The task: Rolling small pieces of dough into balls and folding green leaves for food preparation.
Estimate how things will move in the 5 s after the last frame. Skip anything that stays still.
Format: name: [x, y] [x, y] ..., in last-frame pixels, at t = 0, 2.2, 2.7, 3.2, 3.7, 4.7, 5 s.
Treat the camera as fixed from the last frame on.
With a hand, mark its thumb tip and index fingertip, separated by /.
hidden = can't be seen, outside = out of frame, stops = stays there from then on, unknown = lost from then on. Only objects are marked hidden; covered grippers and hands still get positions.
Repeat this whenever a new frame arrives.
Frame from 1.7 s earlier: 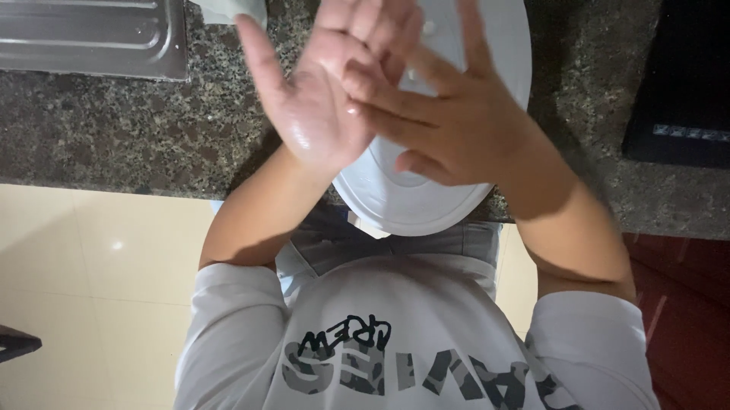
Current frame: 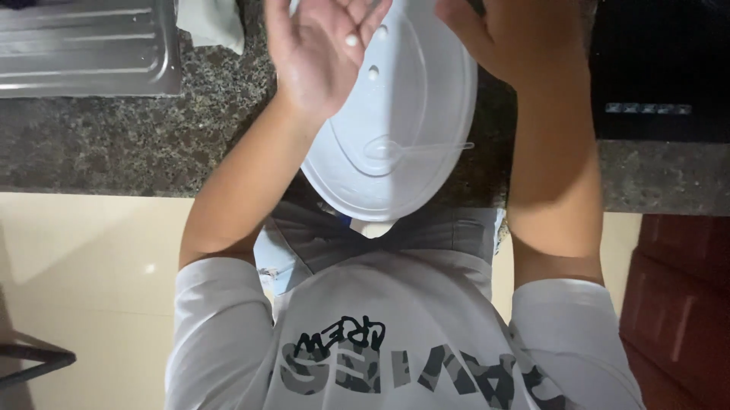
clear plastic spoon: [411, 149] [411, 149] [394, 163] [368, 60] stops
small white dough ball: [351, 40] [347, 83] stops
left hand: outside/[350, 53] outside [314, 84]/[307, 75] [304, 85]/[313, 41] [319, 86]/[320, 61] [325, 88]/[331, 67] [326, 88]/[334, 63]

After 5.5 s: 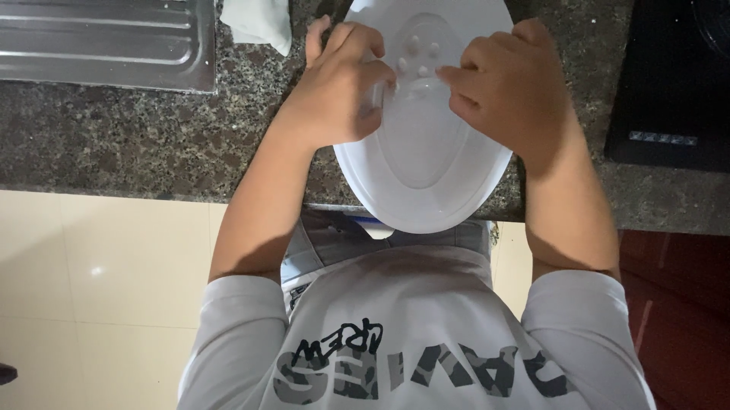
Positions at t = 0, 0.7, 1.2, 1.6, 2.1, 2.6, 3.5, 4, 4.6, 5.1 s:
white oval plate: [422, 101] [422, 101] [422, 101] [422, 101] [422, 101] [422, 101] [408, 102] [393, 109] [459, 78] [670, 54]
white oval plate: outside outside outside hidden hidden hidden outside [534, 149] [482, 121] [441, 99]
clear plastic spoon: [424, 82] [474, 50] [483, 146] [431, 225] [426, 254] stops
left hand: [375, 112]/[384, 90] [369, 79]/[381, 50] [357, 64]/[370, 40] [351, 68]/[364, 43] [349, 70]/[355, 57] [347, 64]/[355, 36] [317, 52]/[329, 28] [305, 48]/[321, 25] [357, 50]/[364, 18] [355, 47]/[363, 32]
right hand: [461, 66]/[451, 84] [502, 39]/[479, 28] [506, 140]/[497, 120] [463, 170]/[463, 160] [540, 204]/[557, 182] outside/[728, 71] outside [568, 210]/[558, 196] [554, 214]/[546, 185] outside

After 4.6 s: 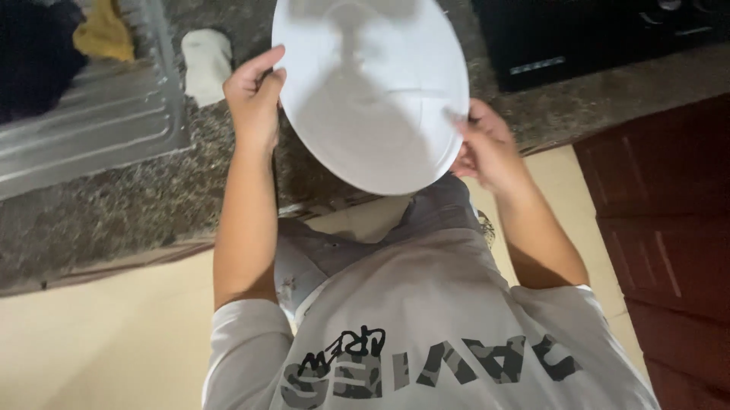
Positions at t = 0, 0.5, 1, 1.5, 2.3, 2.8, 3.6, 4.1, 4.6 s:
white oval plate: [371, 80] [512, 17] outside outside stops
white oval plate: [404, 106] [368, 104] stops
dark green leaf strip: [377, 124] [377, 124] [377, 124] [377, 124] [345, 128] [353, 123] [335, 44] [333, 31] [348, 51]
lighter green leaf strip: [340, 99] [340, 99] [340, 99] [340, 99] [340, 99] [332, 106] [318, 85] stops
left hand: [280, 70]/[278, 49] [276, 66]/[278, 54] [274, 73]/[283, 71] [268, 56]/[283, 56] outside [283, 1]/outside [314, 16]/[315, 15] [319, 17]/outside [311, 34]/[324, 12]
right hand: [455, 120]/[446, 108] [575, 25]/[575, 25] outside [635, 16]/[623, 16] [364, 136]/[343, 97] [367, 115]/[345, 92] [354, 29]/[357, 33] [367, 0]/outside [372, 16]/[359, 22]

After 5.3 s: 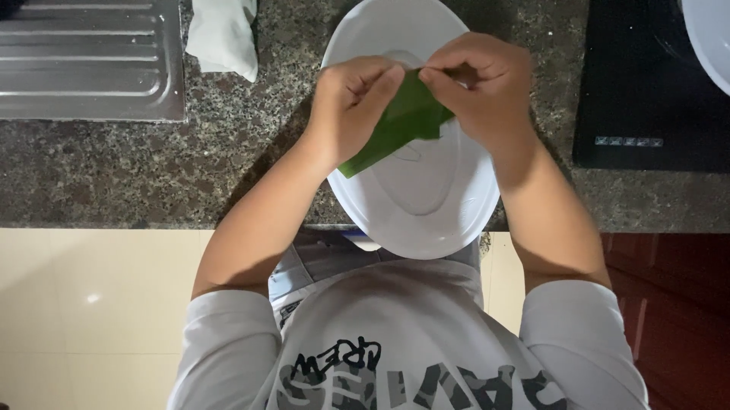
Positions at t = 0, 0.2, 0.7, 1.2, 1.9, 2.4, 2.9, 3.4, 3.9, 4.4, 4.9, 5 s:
dark green leaf strip: [417, 102] [418, 108] [426, 95] [435, 75] [407, 75] [421, 80] [418, 75] [420, 61] [410, 79] [413, 94] [409, 87] [410, 89]
left hand: [400, 71]/[402, 84] [406, 76]/[408, 83] [402, 73]/[411, 64] [403, 91]/[414, 32] [389, 59]/[390, 42] [406, 70]/[409, 67] [402, 70]/[402, 64] [401, 69]/[373, 65] [398, 66]/[385, 38] [397, 68]/[402, 79] [385, 56]/[385, 66] [387, 60]/[389, 68]
right hand: [425, 65]/[426, 75] [419, 70]/[430, 81] [448, 54]/[452, 62] [470, 34]/[487, 48] [410, 82]/[426, 40] [420, 68]/[426, 67] [432, 63]/[462, 79] [449, 61]/[482, 69] [424, 74]/[449, 79] [419, 73]/[424, 88] [438, 66]/[443, 59] [436, 65]/[438, 63]

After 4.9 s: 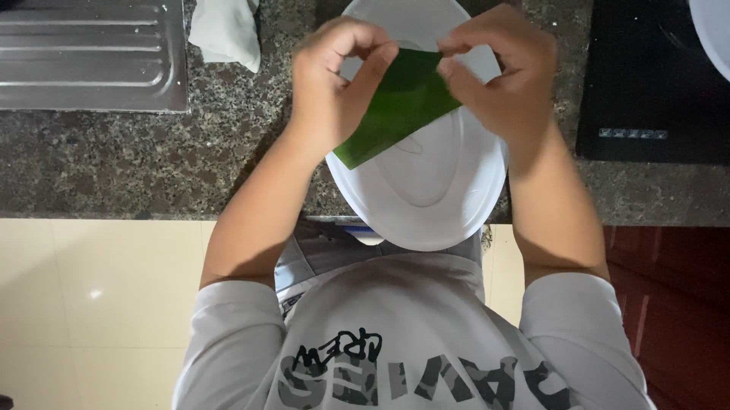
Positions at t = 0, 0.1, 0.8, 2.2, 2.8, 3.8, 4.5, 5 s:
dark green leaf strip: [411, 75] [412, 77] [440, 81] [433, 99] [443, 86] [398, 75] [413, 89] [398, 77]
left hand: [387, 44]/[387, 55] [389, 48]/[391, 56] [386, 46]/[385, 61] [404, 64]/[404, 73] [373, 44]/[383, 50] [385, 42]/[387, 54] [399, 61]/[399, 69] [384, 48]/[387, 61]
right hand: [441, 54]/[445, 47] [438, 53]/[440, 52] [466, 45]/[465, 57] [442, 60]/[444, 75] [468, 46]/[472, 54] [464, 48]/[466, 65] [453, 61]/[458, 68] [466, 55]/[468, 71]

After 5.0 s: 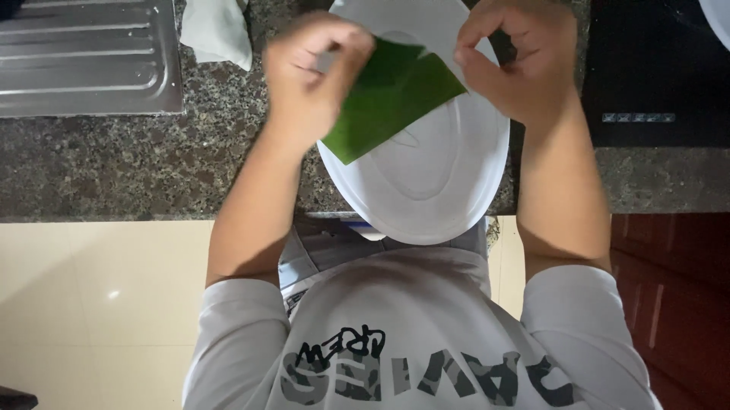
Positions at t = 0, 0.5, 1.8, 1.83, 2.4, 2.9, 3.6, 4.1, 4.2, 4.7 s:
dark green leaf strip: [386, 68] [379, 69] [400, 55] [399, 54] [409, 55] [412, 63] [410, 63] [411, 72] [411, 74] [393, 49]
left hand: [370, 38]/[373, 52] [366, 33]/[366, 48] [368, 37]/[373, 25] [368, 36]/[372, 25] [376, 40]/[382, 33] [384, 49]/[389, 21] [384, 48]/[386, 47] [400, 63]/[404, 60] [400, 64]/[404, 62] [363, 39]/[375, 50]
right hand: [455, 42]/[458, 59] [449, 47]/[457, 68] [418, 51]/[436, 53] [420, 46]/[438, 45] [422, 60]/[429, 47] [431, 61]/outside [458, 40]/[432, 35] [417, 58]/[422, 66] [414, 61]/[420, 67] [456, 40]/[459, 46]

